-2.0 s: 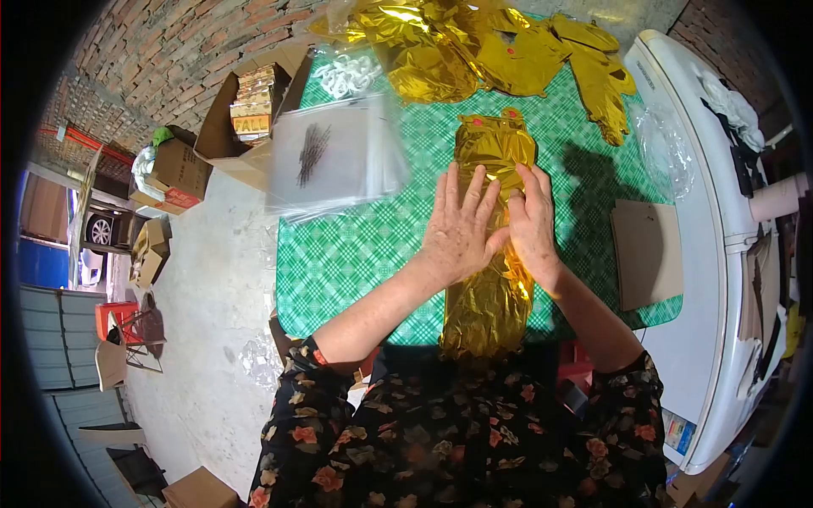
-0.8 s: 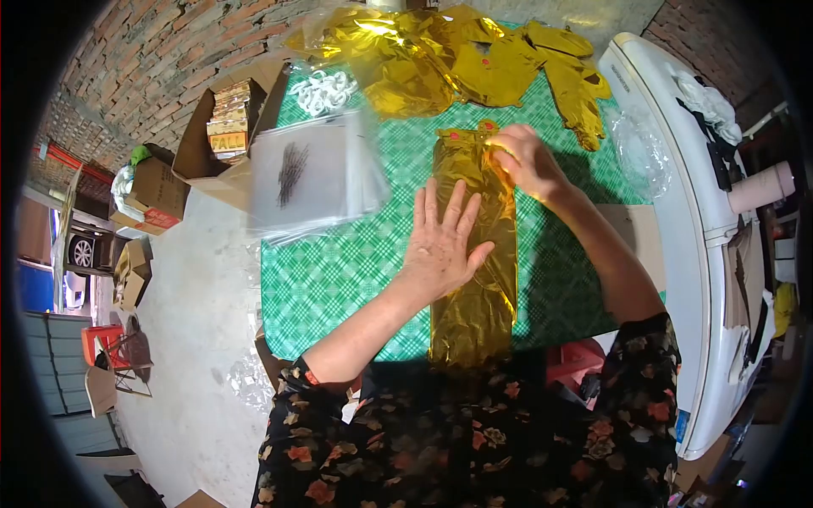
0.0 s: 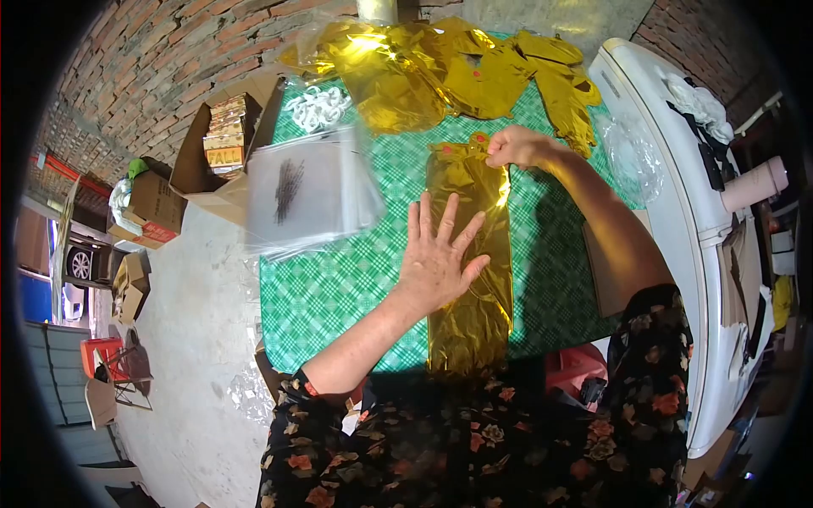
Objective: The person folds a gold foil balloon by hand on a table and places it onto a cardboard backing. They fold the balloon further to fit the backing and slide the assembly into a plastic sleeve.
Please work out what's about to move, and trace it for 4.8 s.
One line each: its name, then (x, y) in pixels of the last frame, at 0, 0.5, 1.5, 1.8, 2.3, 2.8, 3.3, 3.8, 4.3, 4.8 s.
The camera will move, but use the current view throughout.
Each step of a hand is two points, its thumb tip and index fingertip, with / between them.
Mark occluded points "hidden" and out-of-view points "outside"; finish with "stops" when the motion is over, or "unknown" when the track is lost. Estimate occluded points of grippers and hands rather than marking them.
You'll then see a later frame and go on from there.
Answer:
right hand: (486, 164)/(494, 161) (478, 152)/(477, 145) (479, 152)/(478, 144) (483, 155)/(489, 144) (477, 161)/(481, 150) (486, 160)/(483, 153) (492, 161)/(482, 130) (472, 214)/(462, 175) (482, 191)/(473, 158) (482, 193)/(473, 158)

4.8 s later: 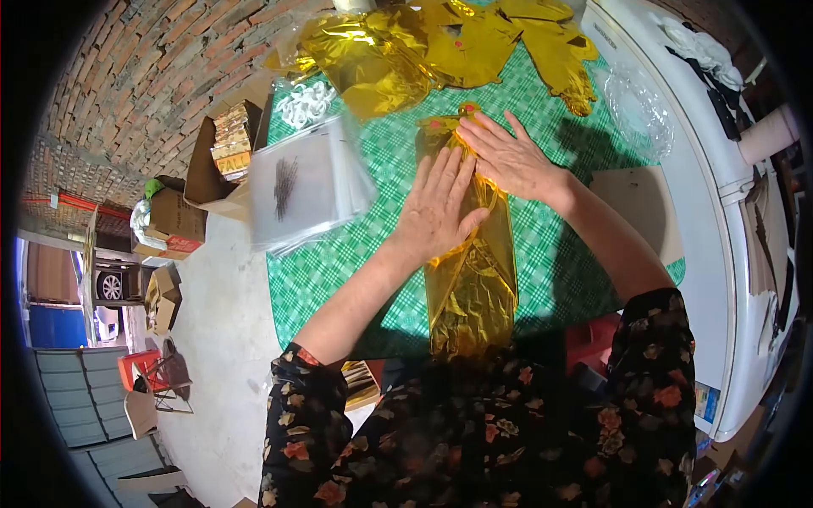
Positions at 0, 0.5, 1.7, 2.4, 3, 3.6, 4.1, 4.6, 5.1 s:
cardboard backing card with hang slot: (636, 215) (636, 215) (636, 215) (636, 215) (636, 215) (645, 229) (658, 213) (483, 156) (457, 168)
left hand: (485, 210)/(469, 155) (485, 214)/(466, 157) (483, 173)/(489, 137) unknown
right hand: (475, 163)/(462, 128) (479, 185)/(472, 142) (489, 287)/(455, 243) (473, 388)/(433, 363) (643, 219)/(642, 187) (639, 180)/(639, 179) (660, 157)/(647, 142) (486, 98)/(470, 92) (459, 119)/(446, 112)

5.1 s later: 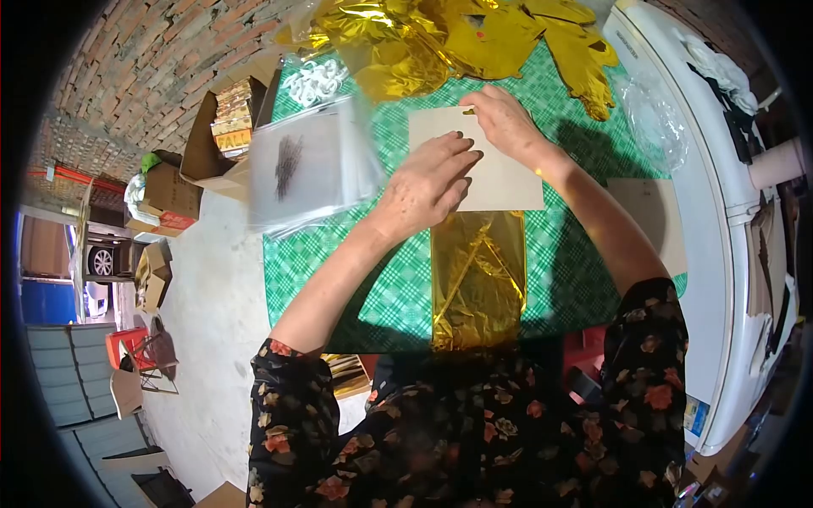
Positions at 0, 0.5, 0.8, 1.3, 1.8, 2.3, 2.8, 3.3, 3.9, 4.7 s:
long folded gold foil balloon: (478, 231) (478, 231) (478, 231) (478, 231) (478, 231) (476, 244) (479, 249) (490, 141) (482, 145) (472, 168)
cardboard backing card with hang slot: (476, 160) (476, 162) (476, 161) (471, 163) (470, 166) (475, 165) (475, 163) (478, 164) (475, 162) (465, 182)
left hand: (463, 182)/(478, 152) (467, 188)/(481, 160) (467, 189)/(479, 163) (468, 189)/(480, 161) (486, 175)/(491, 137) (486, 175)/(491, 139) (487, 177)/(494, 140) (449, 127)/(464, 124) (453, 131)/(459, 120) (427, 209)/(420, 201)
right hand: (478, 110)/(465, 102) (480, 117)/(465, 109) (480, 118)/(465, 105) (495, 180)/(488, 148) (495, 198)/(495, 158) (510, 334)/(495, 300) (508, 318)/(499, 302) (509, 89)/(509, 108) (515, 132)/(502, 138) (498, 174)/(492, 175)

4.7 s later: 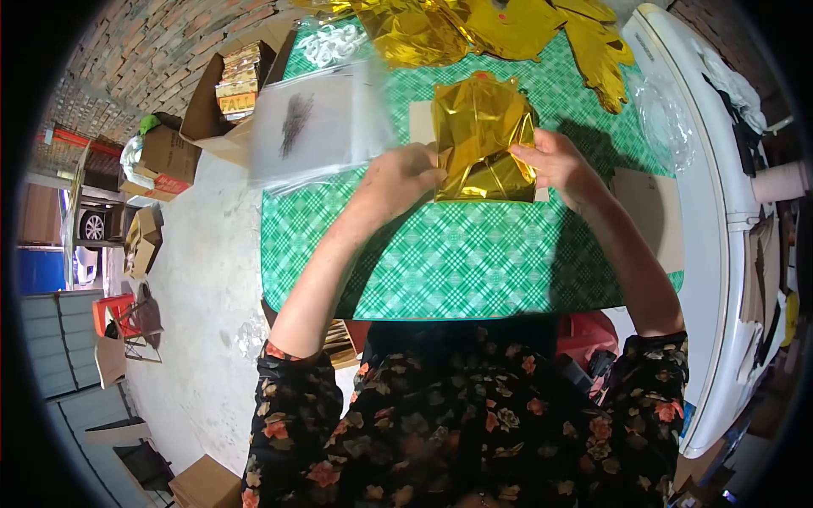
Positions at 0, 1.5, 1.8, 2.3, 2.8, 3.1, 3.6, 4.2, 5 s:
left hand: (438, 174)/(431, 167) (433, 158)/(427, 150) (434, 154)/(429, 148) (437, 152)/(430, 148) (436, 152)/(431, 149) (437, 151)/(429, 147) (483, 184)/(478, 140) (514, 231)/(510, 172) (512, 234)/(508, 181)
right hand: (512, 146)/(505, 148) (520, 164)/(526, 172) (520, 164)/(527, 171) (520, 164)/(529, 169) (519, 196)/(530, 164) (519, 198)/(533, 160) (520, 198)/(531, 161) (524, 188)/(528, 161) (449, 150)/(431, 112)

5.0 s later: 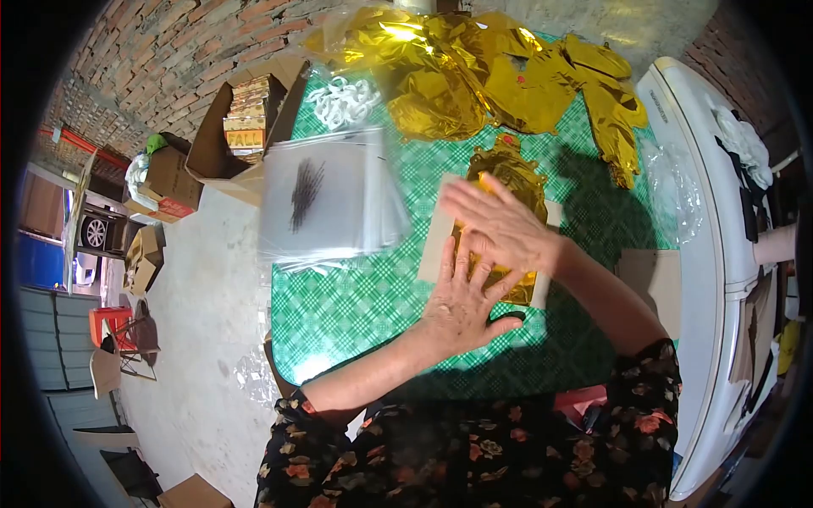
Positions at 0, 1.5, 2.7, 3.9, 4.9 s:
long folded gold foil balloon: (503, 225) (499, 339) (495, 329) (503, 327) (497, 352)
cardboard backing card with hang slot: (490, 240) (484, 330) (483, 333) (486, 334) (493, 339)
left hand: (517, 324)/(518, 270) (504, 400)/(512, 355) (511, 399)/(509, 350) (507, 396)/(508, 349) (472, 343)/(489, 304)
right hand: (463, 241)/(446, 197) (493, 327)/(486, 304) (472, 310)/(466, 264) (510, 273)/(514, 250) (510, 403)/(510, 395)

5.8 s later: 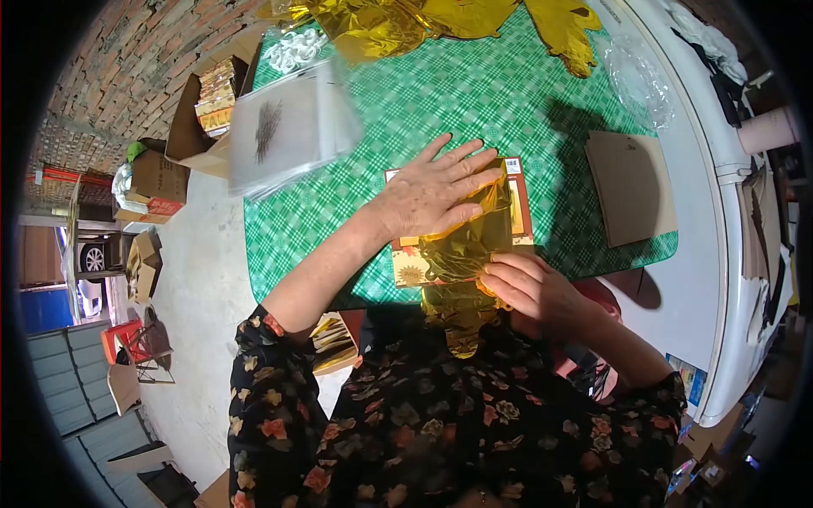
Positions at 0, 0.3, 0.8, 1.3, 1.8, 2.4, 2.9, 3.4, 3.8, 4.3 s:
long folded gold foil balloon: (466, 237) (465, 237) (461, 242) (460, 251) (464, 255) (468, 259) stops
cardboard backing card with hang slot: (459, 224) (459, 224) (457, 223) (459, 230) (489, 303) (531, 148) (478, 154) (462, 173) stops
right hand: (513, 299)/(491, 277) (511, 253)/(509, 195) (512, 317)/(503, 263) (526, 284)/(522, 266) (556, 354)/(561, 351) (610, 118)/(605, 108) (531, 109)/(535, 105) (511, 116)/(519, 106) (525, 254)/(532, 251) (512, 257)/(520, 263)

